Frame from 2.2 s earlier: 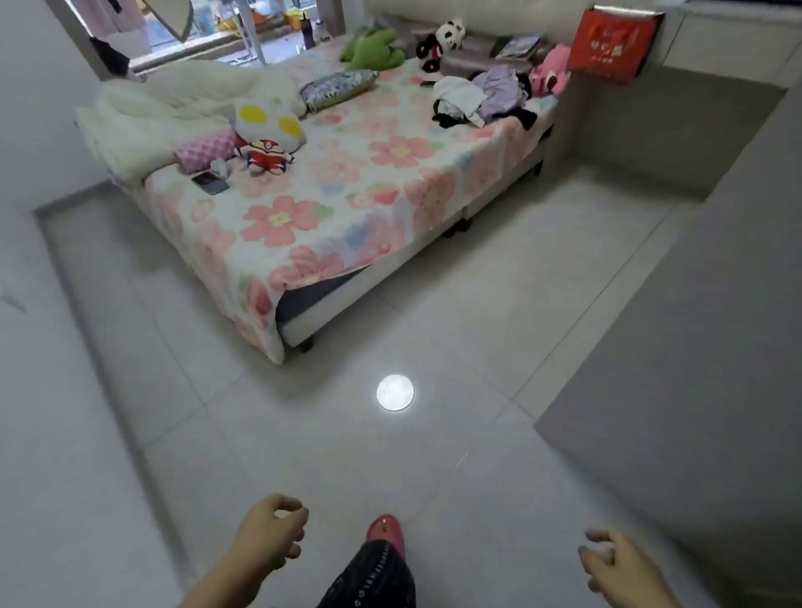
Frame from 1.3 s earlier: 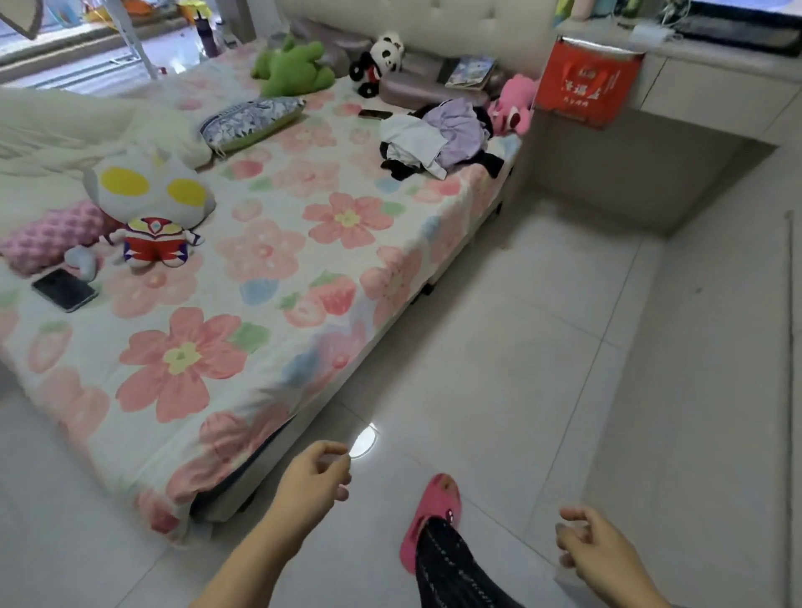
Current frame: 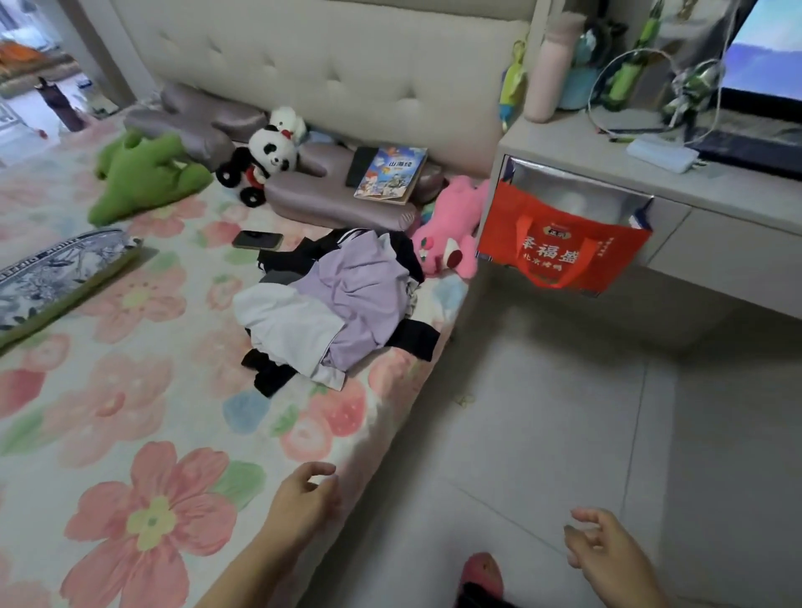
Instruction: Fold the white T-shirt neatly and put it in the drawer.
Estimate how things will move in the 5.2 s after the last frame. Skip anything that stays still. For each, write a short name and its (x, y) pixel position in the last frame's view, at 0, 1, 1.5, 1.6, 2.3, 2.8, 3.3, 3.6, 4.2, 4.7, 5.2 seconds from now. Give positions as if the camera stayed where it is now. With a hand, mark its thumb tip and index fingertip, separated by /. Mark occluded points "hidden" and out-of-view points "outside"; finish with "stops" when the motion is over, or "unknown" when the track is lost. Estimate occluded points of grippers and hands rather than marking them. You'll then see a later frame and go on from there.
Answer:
white T-shirt with green print: (288, 327) (288, 327) (288, 321) (288, 315) (262, 226) (333, 365) outside outside outside outside outside
left hand: (332, 481)/(340, 475) (315, 332)/(306, 334) (315, 315)/(301, 319) (316, 315)/(301, 320) (223, 192)/(237, 192) (231, 276)/(242, 306) outside outside outside outside outside
right hand: (563, 534)/(565, 523) (396, 260)/(390, 255) (305, 298)/(307, 298) (305, 305)/(312, 303) (226, 155)/(221, 162) (251, 264)/(256, 269) outside outside outside outside outside

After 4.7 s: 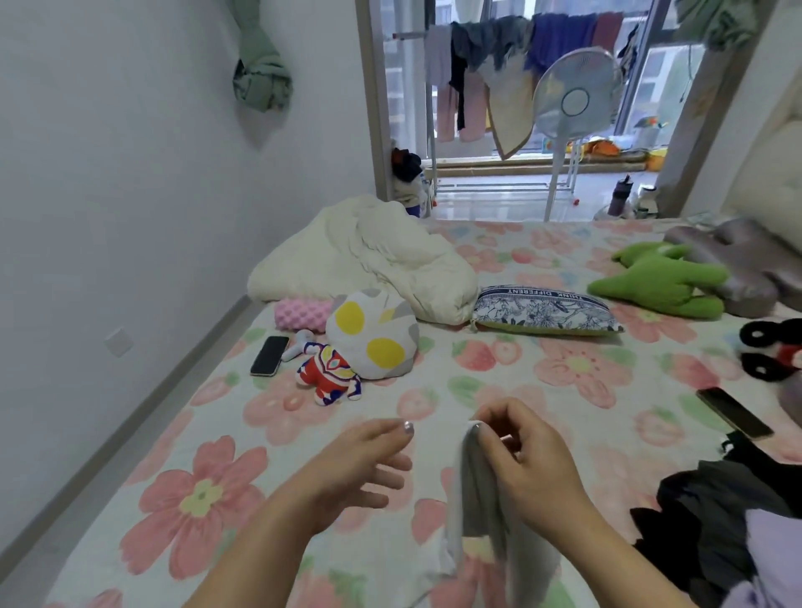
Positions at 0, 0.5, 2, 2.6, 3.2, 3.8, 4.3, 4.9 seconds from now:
white T-shirt with green print: (489, 527) (440, 539) (455, 495) (459, 479) (475, 481) (414, 490) (396, 484) (431, 500)
left hand: (421, 435)/(417, 429) (446, 468)/(463, 463) (473, 430)/(486, 377) (400, 418)/(389, 415) (483, 395)/(491, 424) (467, 433)/(462, 447) (393, 378)/(368, 398) (333, 377)/(347, 376)
right hand: (472, 422)/(470, 428) (449, 454)/(446, 434) (461, 391)/(435, 366) (537, 372)/(532, 347) (475, 378)/(479, 390) (454, 448)/(441, 400) (454, 478)/(479, 476) (573, 424)/(554, 402)

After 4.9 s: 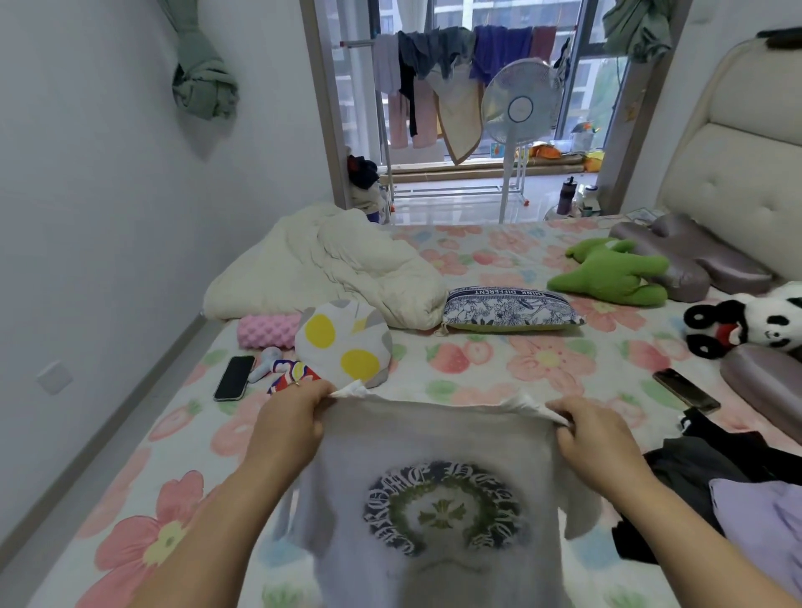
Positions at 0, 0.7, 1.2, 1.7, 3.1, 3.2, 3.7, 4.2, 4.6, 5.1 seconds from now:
white T-shirt with green print: (439, 520) (448, 501) (450, 500) (440, 524) (444, 542) stops
left hand: (318, 399)/(332, 397) (309, 416)/(299, 438) (337, 382)/(325, 389) (393, 497)/(384, 470) (341, 439)/(327, 445) (331, 439)/(316, 444) (393, 464)/(383, 440) (402, 498)/(395, 470) (429, 583)/(423, 555) (345, 581)/(316, 583)
right hand: (563, 421)/(542, 401) (583, 412)/(585, 418) (587, 394)/(593, 398) (489, 493)/(497, 470) (550, 455)/(565, 459) (555, 452)/(575, 453) (508, 474)/(521, 454) (475, 486)/(481, 463) (460, 584)/(469, 554) (465, 543)/(475, 528)

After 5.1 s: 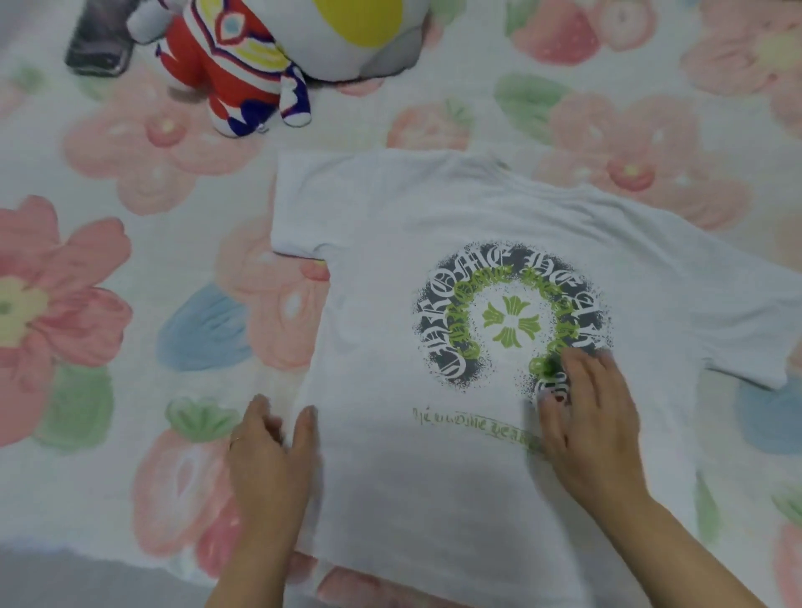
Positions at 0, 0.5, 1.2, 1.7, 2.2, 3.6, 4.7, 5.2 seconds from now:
white T-shirt with green print: (499, 376) (476, 367) (481, 378) (523, 382) (532, 383) (522, 391) (499, 374) (490, 377)
left hand: (311, 406)/(266, 398) (315, 411)/(304, 420) (371, 466)/(360, 434) (463, 425)/(451, 387) (493, 271)/(471, 236) (536, 345)/(510, 291) (516, 236)/(496, 184) (544, 247)/(545, 206)
right hand: (543, 389)/(561, 360) (314, 203)/(290, 145) (442, 177)/(443, 157) (452, 244)/(445, 206) (563, 221)/(584, 232) (745, 373)/(796, 376) (509, 435)/(545, 368) (553, 253)/(564, 217)

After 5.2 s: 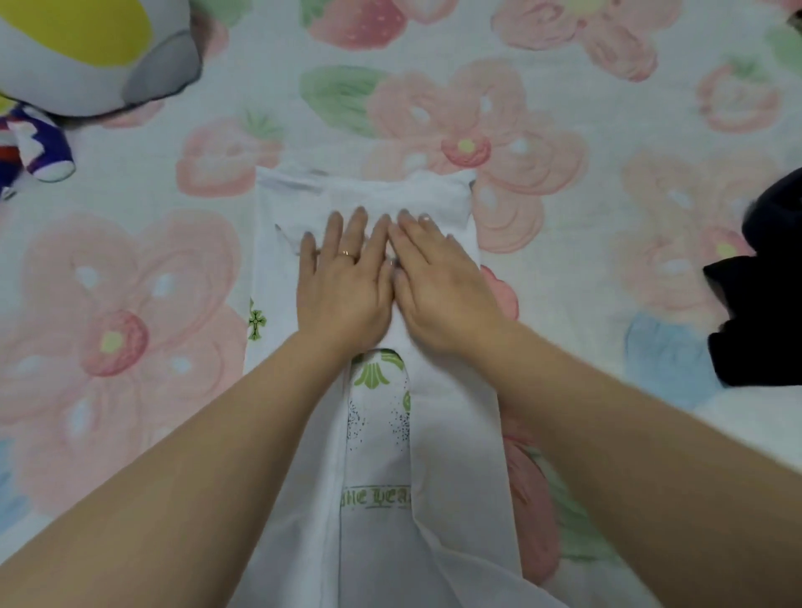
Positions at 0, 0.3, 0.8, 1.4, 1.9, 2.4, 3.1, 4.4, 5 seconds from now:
white T-shirt with green print: (376, 420) (380, 415) (377, 422) (373, 436) (378, 414) (380, 415) (370, 438) (393, 432) (361, 439)
left hand: (388, 256)/(379, 208) (394, 252)/(370, 195) (381, 381)/(340, 325) (266, 546)/(246, 483) outside/(311, 573) (372, 607)/(371, 513) outside/(236, 521) (297, 469)/(270, 449) (407, 403)/(401, 366)
right hand: (397, 261)/(403, 216) (463, 186)/(488, 140) (480, 377)/(494, 349) outside/(445, 562) outside/(443, 545) outside/(396, 525) outside/(461, 597) (470, 456)/(476, 431) (460, 458)/(459, 423)

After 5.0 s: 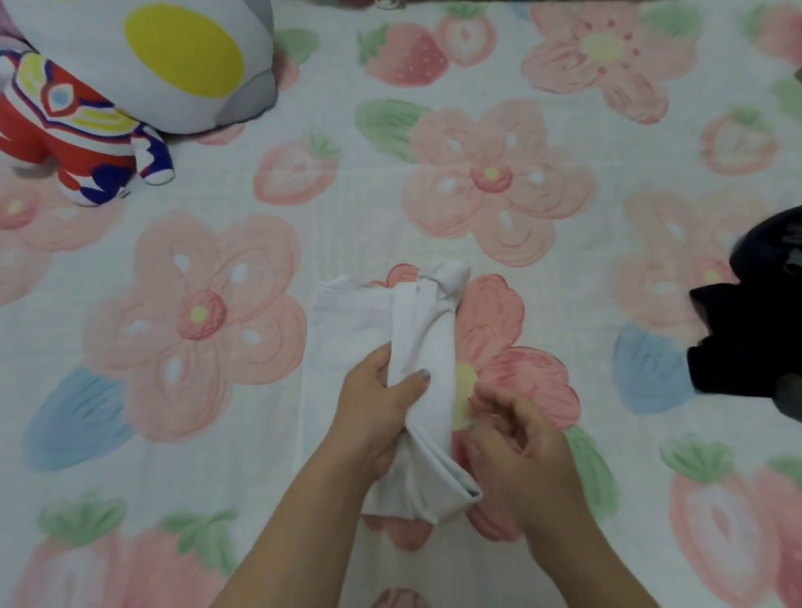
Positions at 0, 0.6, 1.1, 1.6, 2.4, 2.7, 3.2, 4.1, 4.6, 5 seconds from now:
white T-shirt with green print: (391, 401) (346, 442) (354, 436) (356, 433) (353, 430) (353, 432) outside hidden hidden hidden
left hand: (429, 377)/(426, 349) (253, 423)/(222, 396) (254, 311)/(243, 336) (241, 322)/(236, 361) (324, 446)/(308, 433) (324, 431)/(309, 426) (198, 564)/(164, 515) unknown
right hand: (467, 420)/(468, 391) (419, 444)/(437, 396) (439, 303)/(445, 315) (437, 307)/(450, 331) (389, 431)/(402, 406) (388, 428)/(398, 404) (452, 519)/(462, 530) unknown

